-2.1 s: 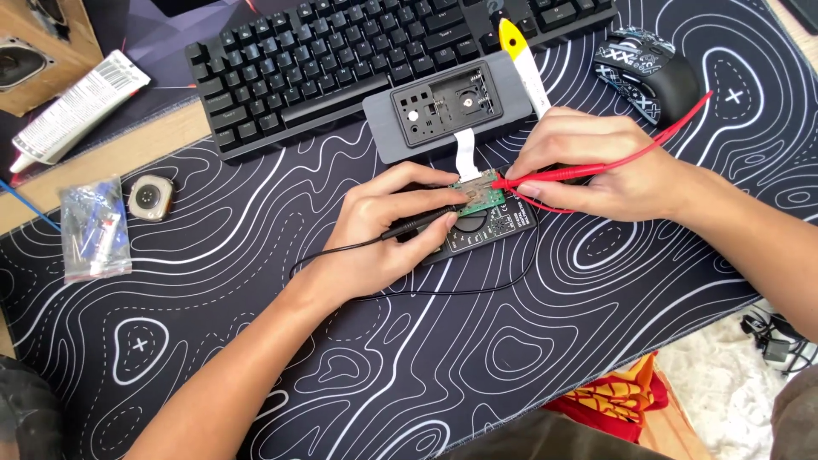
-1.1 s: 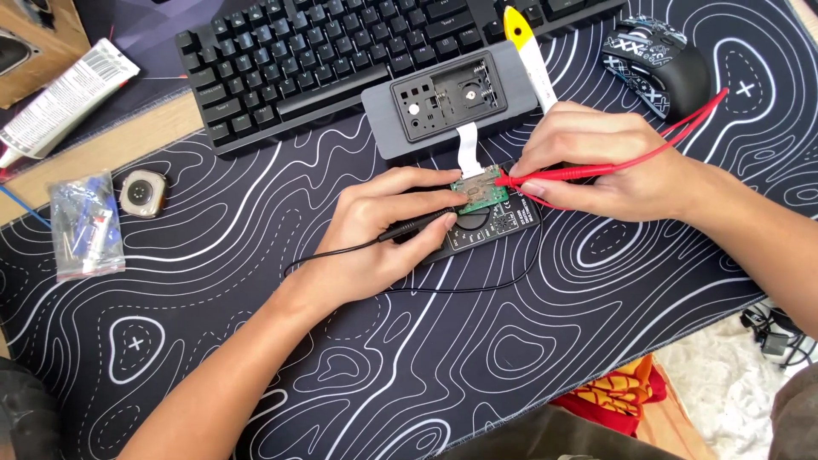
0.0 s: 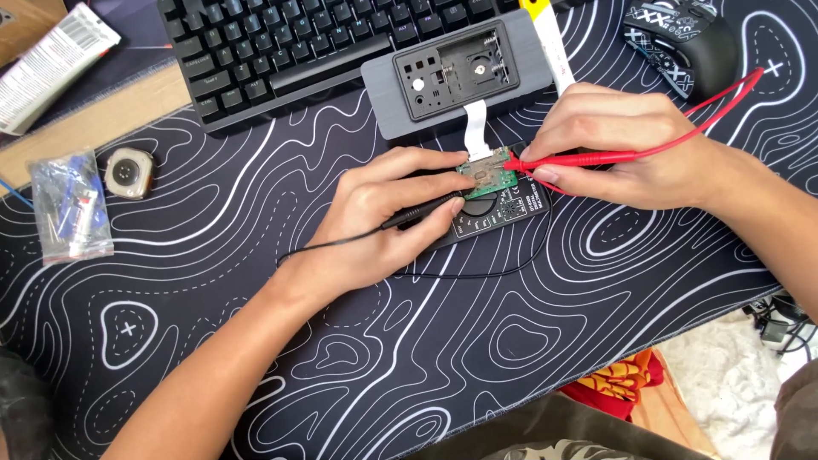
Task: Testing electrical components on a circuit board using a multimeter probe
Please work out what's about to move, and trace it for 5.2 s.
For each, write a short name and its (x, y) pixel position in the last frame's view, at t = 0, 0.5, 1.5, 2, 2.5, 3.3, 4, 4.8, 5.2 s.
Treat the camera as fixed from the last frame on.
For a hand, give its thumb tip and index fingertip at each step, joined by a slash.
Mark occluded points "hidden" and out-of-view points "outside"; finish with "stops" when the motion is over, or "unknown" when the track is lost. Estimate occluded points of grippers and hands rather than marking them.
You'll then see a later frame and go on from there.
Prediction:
red multimeter probe: (571, 160) (572, 160) (694, 19) hidden hidden outside stops
right hand: (536, 181)/(525, 157) (538, 180)/(524, 159) (629, 38)/outside unknown

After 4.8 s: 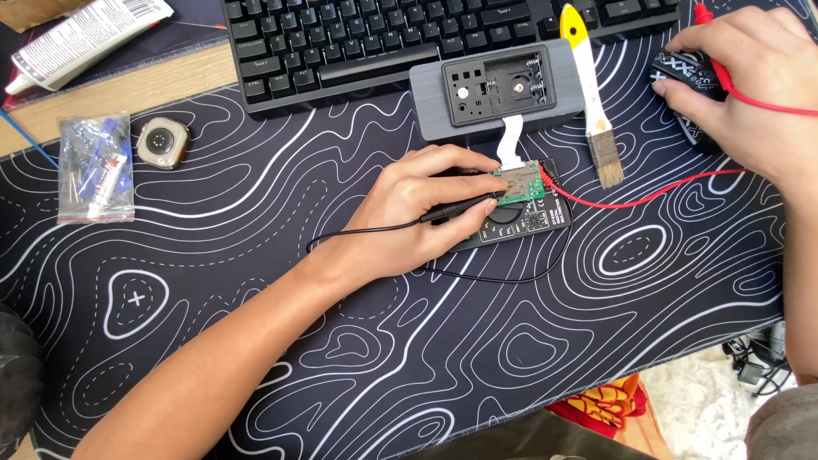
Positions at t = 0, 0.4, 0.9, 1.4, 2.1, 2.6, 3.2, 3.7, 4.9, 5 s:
red multimeter probe: (714, 56) (713, 55) (717, 56) (715, 57) (708, 59) (690, 74) (699, 69) (718, 55) (605, 183) (606, 179)
black patterned computer mouse: (704, 98) (702, 98) (703, 98) (702, 99) (699, 100) (685, 111) (689, 109) (702, 93) stops
right hand: (656, 83)/(675, 46) (656, 83)/(675, 45) (657, 86)/(676, 47) (656, 85)/(676, 46) (652, 86)/(668, 51) (643, 105)/(647, 69) (645, 102)/(656, 60) (658, 79)/(675, 44) (575, 197)/(566, 168) (570, 200)/(561, 172)

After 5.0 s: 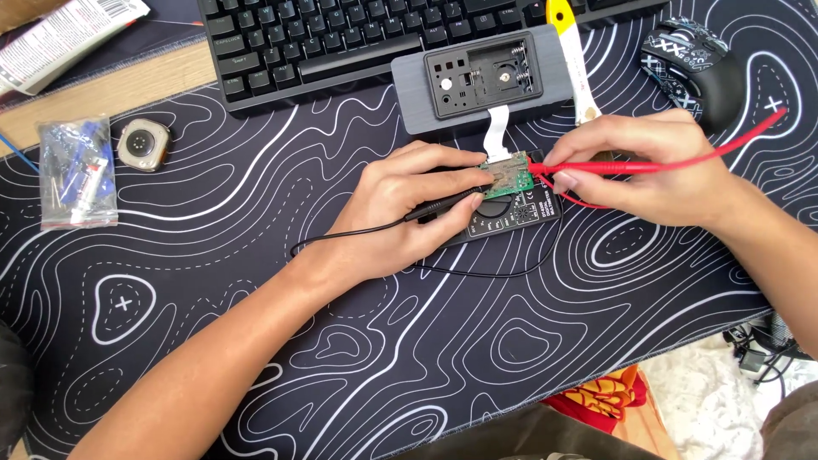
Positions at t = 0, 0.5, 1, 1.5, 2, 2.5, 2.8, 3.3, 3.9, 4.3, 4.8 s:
red multimeter probe: (596, 167) (585, 168) (593, 166) (591, 174) (587, 182) (587, 187) (586, 186) (714, 57) (715, 64) (710, 58) (711, 56)
right hand: (560, 190)/(550, 161) (550, 189)/(535, 166) (559, 183)/(548, 159) (554, 199)/(540, 168) (552, 200)/(537, 174) (550, 200)/(538, 179) (553, 200)/(540, 177) (660, 61)/(674, 24) (659, 64)/(675, 39) stops

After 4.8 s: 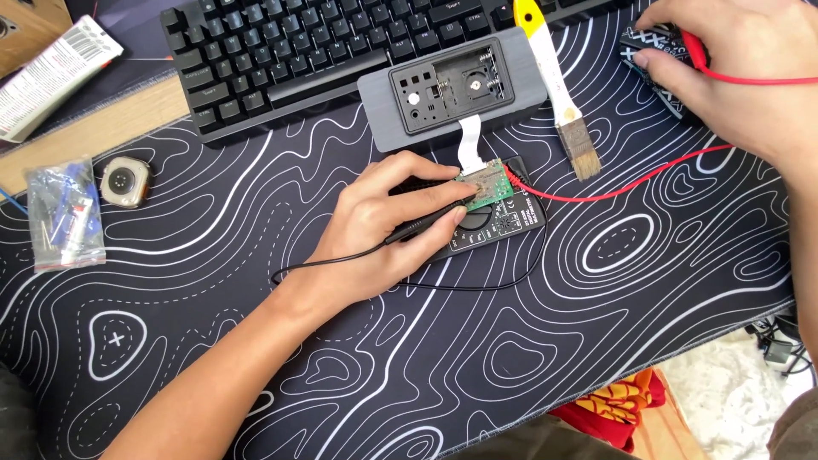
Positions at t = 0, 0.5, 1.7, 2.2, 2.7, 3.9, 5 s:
red multimeter probe: (693, 43) (690, 44) (690, 44) (697, 36) (696, 27) (525, 165) (547, 187)
right hand: (637, 52)/(650, 25) (635, 53)/(644, 23) (633, 53)/(647, 24) (638, 43)/(648, 7) (640, 47)/(652, 16) (493, 187)/(487, 180) (506, 192)/(499, 198)

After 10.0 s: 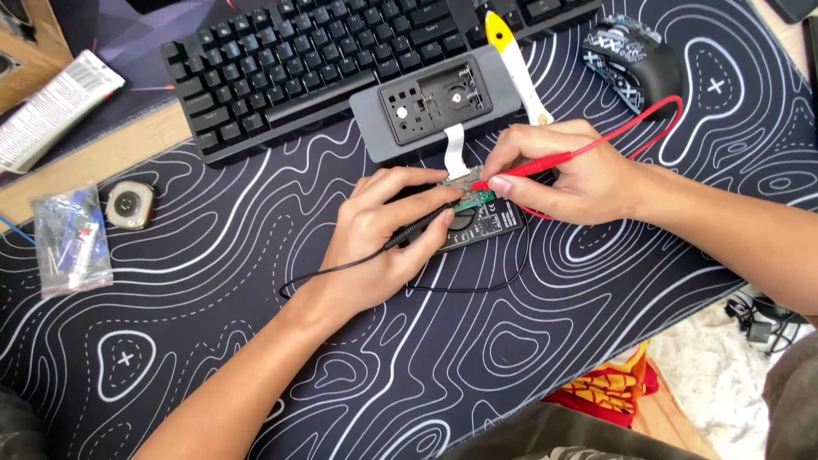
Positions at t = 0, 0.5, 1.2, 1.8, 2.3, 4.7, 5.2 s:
red multimeter probe: (525, 170) (525, 167) (526, 170) (524, 165) (528, 163) hidden (660, 53)
black patterned computer mouse: (633, 66) (633, 66) (633, 66) (633, 66) (633, 66) hidden (629, 85)

